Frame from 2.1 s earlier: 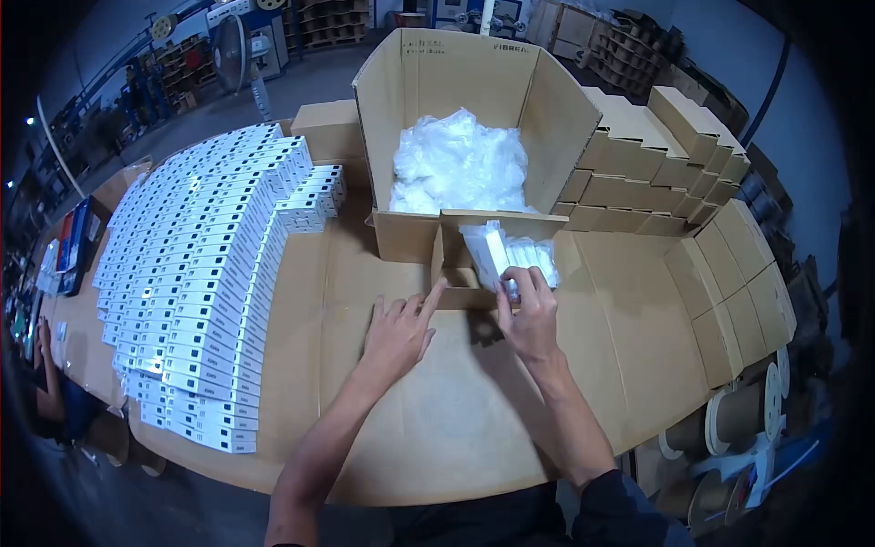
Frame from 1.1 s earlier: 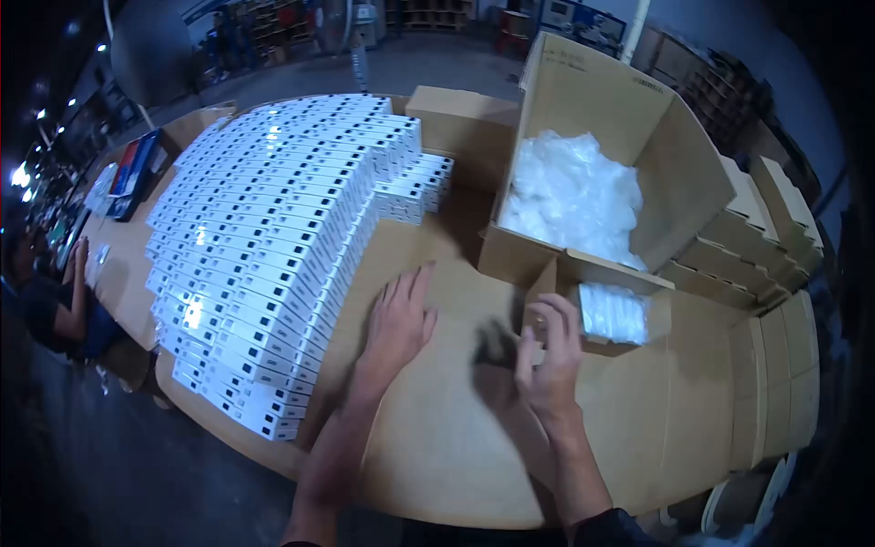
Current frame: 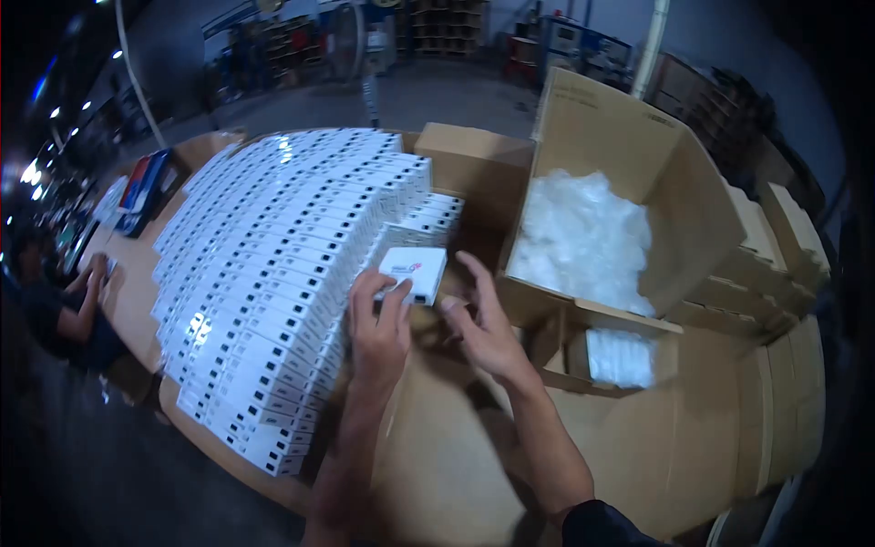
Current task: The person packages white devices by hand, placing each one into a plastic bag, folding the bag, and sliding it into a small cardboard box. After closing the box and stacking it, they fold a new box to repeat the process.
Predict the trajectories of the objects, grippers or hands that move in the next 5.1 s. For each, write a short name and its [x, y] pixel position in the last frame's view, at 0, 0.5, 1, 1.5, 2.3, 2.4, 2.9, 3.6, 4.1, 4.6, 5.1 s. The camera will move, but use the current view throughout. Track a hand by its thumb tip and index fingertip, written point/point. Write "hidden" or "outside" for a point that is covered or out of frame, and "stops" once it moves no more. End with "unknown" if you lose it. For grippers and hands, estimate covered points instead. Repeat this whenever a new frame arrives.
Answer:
small white product box: [412, 272] [651, 251] [657, 227] [670, 383] [614, 470] [610, 483] [586, 485] [565, 505] [567, 502] [572, 497] [588, 487]
clear plastic bag: hidden hidden [625, 253] [655, 383] [568, 492] [562, 494] [560, 499] [536, 504] [548, 523] [538, 509] [533, 491]
left hand: [403, 306]/[406, 283] [594, 269]/[585, 261] [630, 246]/[624, 235] [616, 424]/[610, 382] [538, 522]/[540, 489] [562, 518]/[554, 491] [520, 509]/[526, 481] [505, 482]/[509, 485] [544, 504]/[534, 493] [511, 488]/[514, 492] [512, 509]/[499, 470]
right hand: [446, 302]/[462, 256] [652, 264]/[635, 262] [639, 260]/[646, 233] [643, 414]/[645, 411] [585, 498]/[579, 504] [583, 506]/[583, 503] [566, 521]/[564, 499] [557, 519]/[549, 510] [557, 521]/[557, 517] [552, 523]/[555, 517] [567, 513]/[560, 511]

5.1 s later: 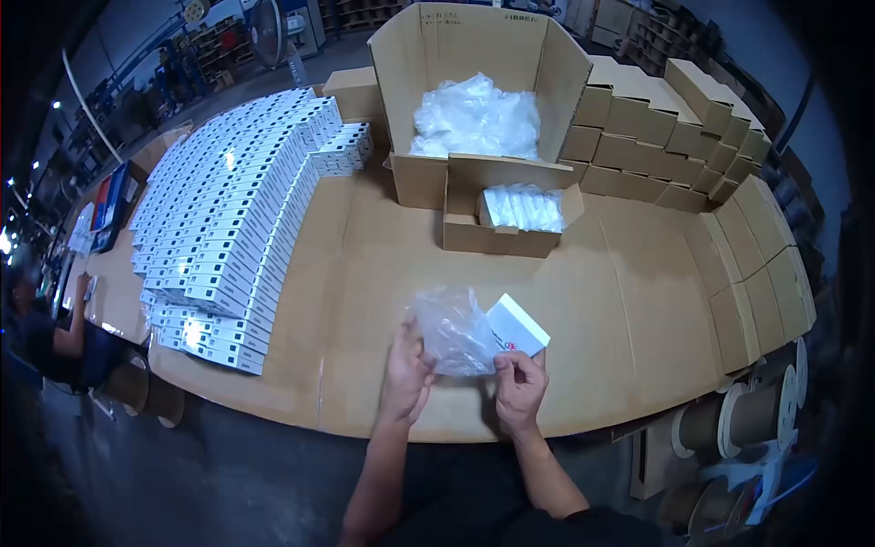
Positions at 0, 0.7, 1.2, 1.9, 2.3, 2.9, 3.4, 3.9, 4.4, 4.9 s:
small white product box: [515, 327] [475, 294] [457, 331] [444, 326] [442, 347] [450, 354] [456, 356] [452, 359] [453, 345] [480, 187]
clear plastic bag: [454, 331] [452, 357] [450, 363] [444, 363] [439, 349] [449, 353] [453, 350] [449, 353] [454, 346] [478, 183]
left hand: [431, 346]/[422, 321] [463, 380]/[445, 348] [457, 381]/[442, 345] [407, 343]/[425, 338] [397, 342]/[416, 316] [407, 339]/[427, 320] [426, 340]/[438, 337] [412, 335]/[416, 326] [439, 358]/[446, 341] [432, 270]/[439, 220]
right hand: [497, 354]/[494, 357] [493, 318]/[533, 287] [471, 330]/[488, 304] [472, 342]/[478, 330] [478, 341]/[479, 337] [485, 340]/[493, 342] [486, 344]/[494, 336] [464, 370]/[464, 347] [478, 360]/[471, 342] [499, 213]/[502, 199]

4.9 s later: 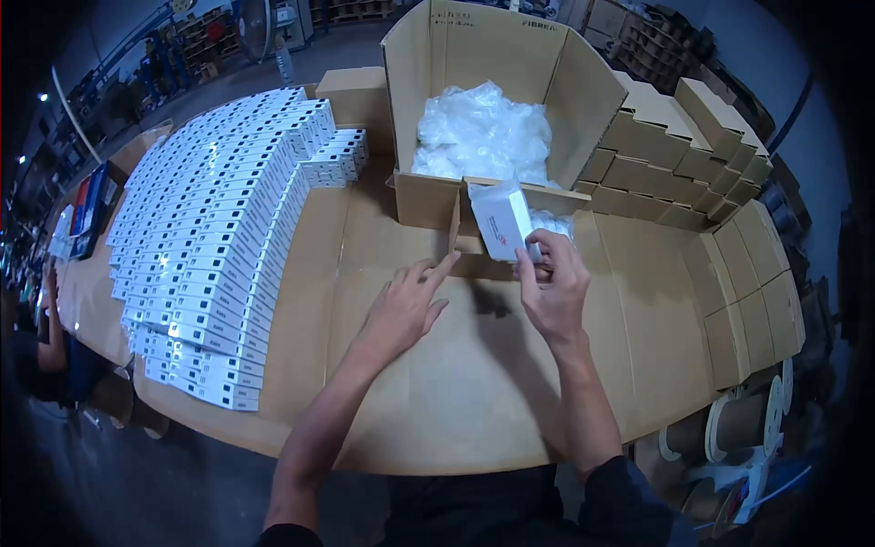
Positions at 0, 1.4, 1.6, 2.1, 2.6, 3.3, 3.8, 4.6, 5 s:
small white product box: [323, 164] [323, 164] [323, 164] [322, 179] [361, 192] [550, 90] [503, 69] [544, 112] [549, 305]
clear plastic bag: hidden hidden hidden hidden hidden [486, 98] [480, 88] [490, 122] [484, 311]
left hand: [442, 305]/[453, 253] [338, 243]/[324, 206] [329, 197]/[323, 162] [319, 189]/[321, 167] [350, 227]/[353, 199] [473, 98]/[473, 96] [473, 57]/[469, 66] [443, 40]/[443, 48] [452, 296]/[458, 304]
right hand: [523, 252]/[528, 239] [405, 265]/[403, 234] [357, 214]/[350, 180] [350, 185]/[350, 149] [361, 197]/[349, 187] [539, 102]/[533, 86] [492, 84]/[500, 78] [529, 122]/[538, 140] [529, 323]/[519, 331]

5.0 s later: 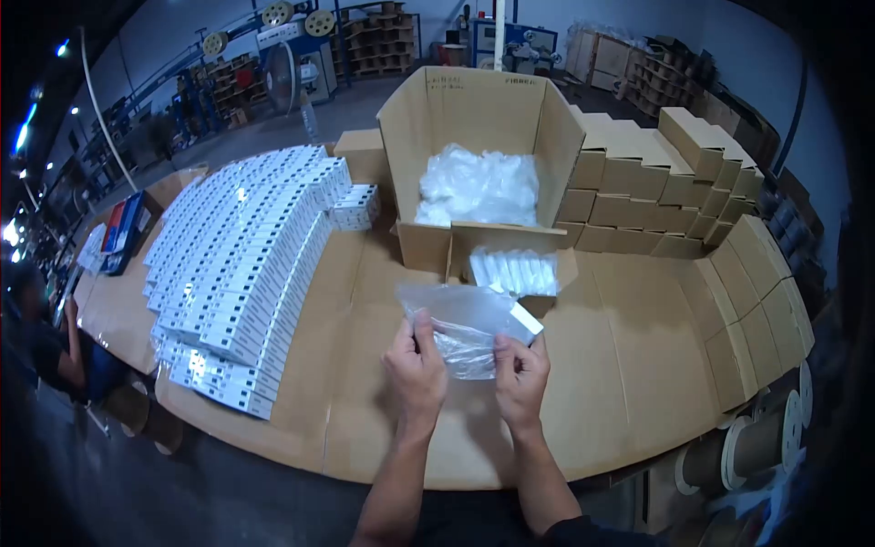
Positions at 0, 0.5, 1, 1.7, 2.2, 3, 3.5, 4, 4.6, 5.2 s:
small white product box: [515, 325] [508, 382] [498, 393] [513, 408] [529, 398] [491, 392] [454, 394] [448, 390] [452, 407] [466, 409]
clear plastic bag: [455, 328] [457, 413] [470, 434] [468, 417] [472, 400] [456, 422] [453, 419] [454, 429] [453, 403] [463, 402]
left hand: [427, 314]/[436, 324] [423, 405]/[408, 396] [466, 416]/[458, 413] [461, 386]/[454, 399] [456, 424]/[438, 387] [467, 438]/[441, 409] [463, 429]/[436, 393] [421, 403]/[432, 387] [414, 393]/[433, 384] [434, 402]/[435, 380]
right hand: [492, 338]/[490, 348] [489, 404]/[488, 402] [482, 419]/[484, 411] [496, 429]/[499, 428] [507, 415]/[508, 414] [509, 400]/[527, 377] [489, 393]/[467, 390] [482, 389]/[472, 355] [495, 393]/[493, 391] [502, 382]/[502, 391]

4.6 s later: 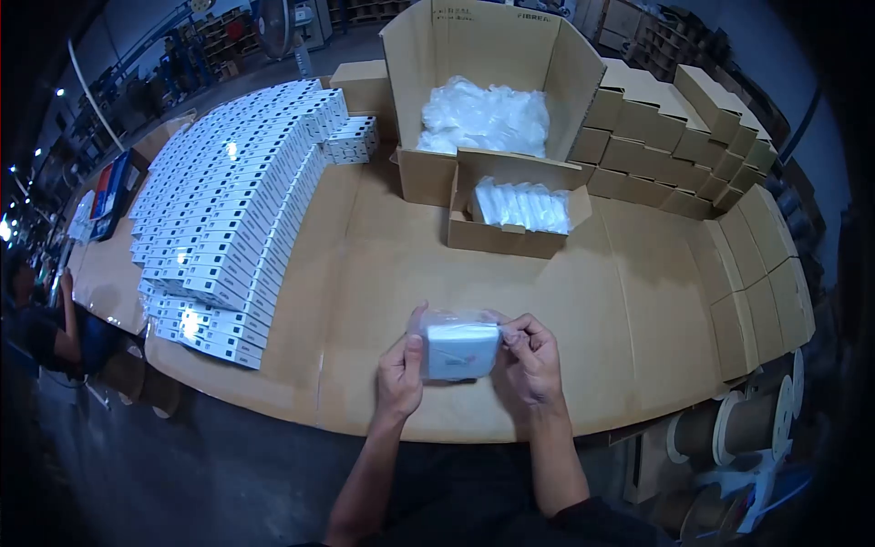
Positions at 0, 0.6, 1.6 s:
left hand: [415, 333]/[436, 323] [438, 343]/[438, 320] [417, 328]/[426, 315]
right hand: [505, 334]/[503, 332] [514, 323]/[513, 332] [471, 361]/[471, 334]

